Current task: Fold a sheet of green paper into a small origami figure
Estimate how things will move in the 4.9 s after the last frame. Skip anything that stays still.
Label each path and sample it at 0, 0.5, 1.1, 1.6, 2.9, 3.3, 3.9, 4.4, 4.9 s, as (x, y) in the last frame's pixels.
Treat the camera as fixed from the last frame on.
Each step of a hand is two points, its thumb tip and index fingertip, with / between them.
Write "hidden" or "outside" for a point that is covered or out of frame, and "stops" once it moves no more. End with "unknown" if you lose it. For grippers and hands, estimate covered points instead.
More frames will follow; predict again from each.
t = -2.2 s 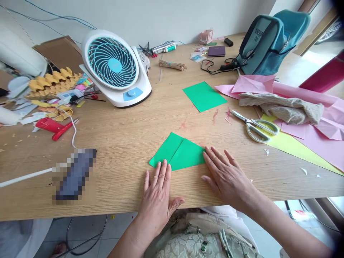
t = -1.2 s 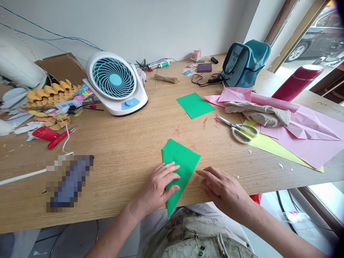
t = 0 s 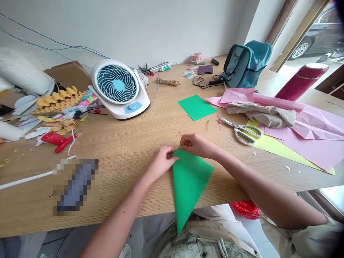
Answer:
folded green paper sheet: (189, 181) (187, 153) (186, 148) (186, 143) (182, 133) (183, 135) (182, 134) (183, 135) (185, 138)
left hand: (179, 159)/(177, 155) (168, 142)/(163, 147) (169, 146)/(160, 147) (165, 145)/(163, 144) (161, 144)/(161, 133) (159, 143)/(160, 139) (157, 143)/(159, 138) (158, 143)/(160, 140) (154, 143)/(159, 139)
right hand: (181, 147)/(181, 148) (191, 150)/(189, 148) (193, 142)/(196, 144) (197, 140)/(195, 141) (203, 139)/(202, 133) (204, 139)/(204, 134) stops

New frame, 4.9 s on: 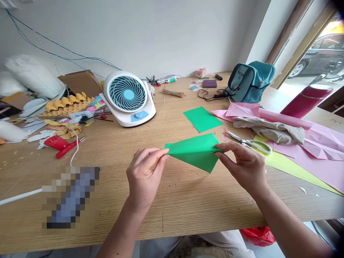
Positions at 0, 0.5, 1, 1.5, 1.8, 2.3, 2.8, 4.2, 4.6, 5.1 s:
folded green paper sheet: (196, 151) (198, 153) (198, 156) (199, 166) (200, 167) (201, 174) (198, 169) (196, 170) (194, 163) (192, 159)
left hand: (164, 155)/(169, 151) (164, 155)/(169, 153) (165, 154)/(167, 156) (179, 156)/(179, 148) (181, 156)/(181, 152) (184, 166)/(185, 156) (176, 159)/(181, 154) (173, 159)/(175, 156) (165, 157)/(167, 156) (164, 157)/(166, 156)
right hand: (217, 153)/(216, 149) (217, 151)/(215, 149) (217, 150)/(219, 152) (216, 151)/(220, 154) (217, 152)/(220, 155) (215, 155)/(219, 159) (217, 156)/(221, 158) (216, 159)/(220, 161) (216, 161)/(219, 164) (216, 162)/(217, 162)

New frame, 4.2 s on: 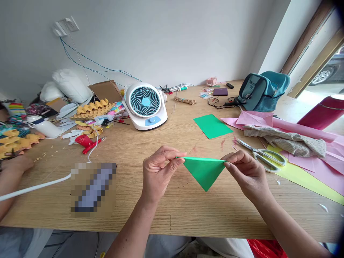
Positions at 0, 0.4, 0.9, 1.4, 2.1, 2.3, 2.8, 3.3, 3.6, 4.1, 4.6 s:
folded green paper sheet: (205, 171) (202, 165) (201, 161) (197, 159) (200, 159) (203, 159) (206, 160) (209, 163) (214, 165) (202, 165) (195, 176)
left hand: (185, 159)/(186, 156) (177, 157)/(179, 156) (176, 157)/(178, 157) (181, 163)/(187, 158) (184, 160)/(190, 161) (186, 157)/(196, 156) (194, 160)/(203, 158) (199, 157)/(201, 163) (206, 157)/(204, 165) (189, 151)/(190, 159) (189, 155)/(188, 162)
right hand: (224, 163)/(228, 165) (224, 165)/(227, 169) (224, 166)/(224, 166) (222, 165)/(219, 161) (219, 164)/(216, 164) (220, 162)/(216, 163) (221, 162)/(218, 163) (218, 163)/(213, 163) (211, 162)/(209, 162) (222, 161)/(220, 165) (213, 177)/(214, 186)

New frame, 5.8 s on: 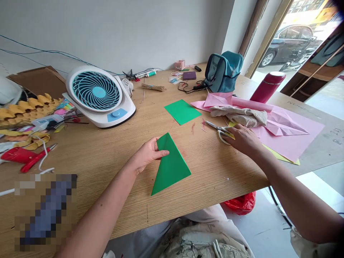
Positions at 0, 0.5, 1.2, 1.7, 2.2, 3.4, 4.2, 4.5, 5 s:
folded green paper sheet: (170, 165) (162, 157) (157, 157) (156, 158) (160, 158) (160, 156) (160, 159) (162, 162) (164, 166)
white-handled scissors: (223, 132) (226, 177) (184, 218) (181, 216) (181, 204) (189, 195) (187, 200) (186, 194) (186, 191)
left hand: (172, 153)/(169, 141) (160, 141)/(158, 144) (150, 143)/(154, 144) (150, 144)/(154, 144) (153, 141)/(159, 142) (164, 160)/(167, 154) (165, 167)/(169, 159) (168, 170)/(172, 161) (170, 174)/(174, 166)
right hand: (224, 135)/(225, 132) (233, 187)/(211, 181) (192, 221)/(172, 225) (188, 223)/(173, 230) (191, 209)/(172, 212) (198, 198)/(183, 202) (195, 196)/(178, 208) (193, 190)/(179, 203) (191, 186)/(179, 201)

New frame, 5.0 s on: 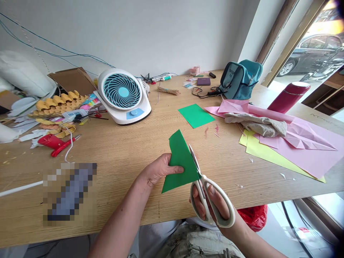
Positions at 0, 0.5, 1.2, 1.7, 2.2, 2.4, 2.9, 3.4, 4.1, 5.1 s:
folded green paper sheet: (180, 163) (182, 165) (184, 168) (185, 171) (185, 173) (185, 174) (184, 175) (183, 175) (187, 170) (178, 156)
white-handled scissors: (205, 188) (205, 186) (206, 182) (207, 179) (208, 177) (208, 176) (207, 176) (206, 177) (218, 163) (234, 123)
left hand: (187, 171)/(188, 165) (187, 175)/(190, 168) (191, 181)/(195, 173) (192, 185)/(194, 179) (192, 188)/(194, 182) (192, 189)/(194, 183) (191, 189)/(193, 183) (190, 190)/(191, 184) (191, 181)/(195, 171) (178, 146)/(179, 150)
right hand: (208, 185)/(193, 199) (207, 183)/(191, 195) (208, 180)/(200, 203) (207, 178)/(202, 199) (212, 175)/(196, 188) (213, 174)/(195, 186) (213, 174)/(194, 184) (212, 174)/(195, 187) (209, 169)/(206, 169) (226, 132)/(232, 130)

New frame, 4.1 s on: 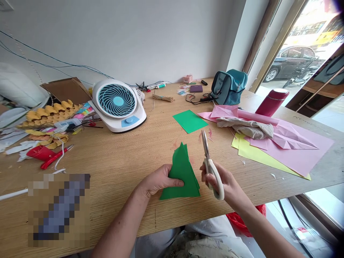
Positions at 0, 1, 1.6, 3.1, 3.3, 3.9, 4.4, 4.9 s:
folded green paper sheet: (182, 176) (174, 162) (175, 179) (178, 191) (180, 196) (181, 202) (180, 204) (180, 205)
white-handled scissors: (211, 168) (225, 127) (192, 163) (180, 168) (184, 174) (191, 176) stops
left hand: (186, 187)/(190, 177) (172, 152)/(175, 156) (165, 151)/(163, 152) (160, 154)/(159, 157) (162, 155)/(162, 160) (165, 158)/(163, 164) (166, 160)/(165, 167) (166, 160)/(164, 168)
right hand: (202, 174)/(200, 174) (218, 136)/(224, 134) (188, 173)/(191, 169) (179, 178)/(186, 179) (182, 178)/(189, 180) (188, 183)/(198, 182) stops

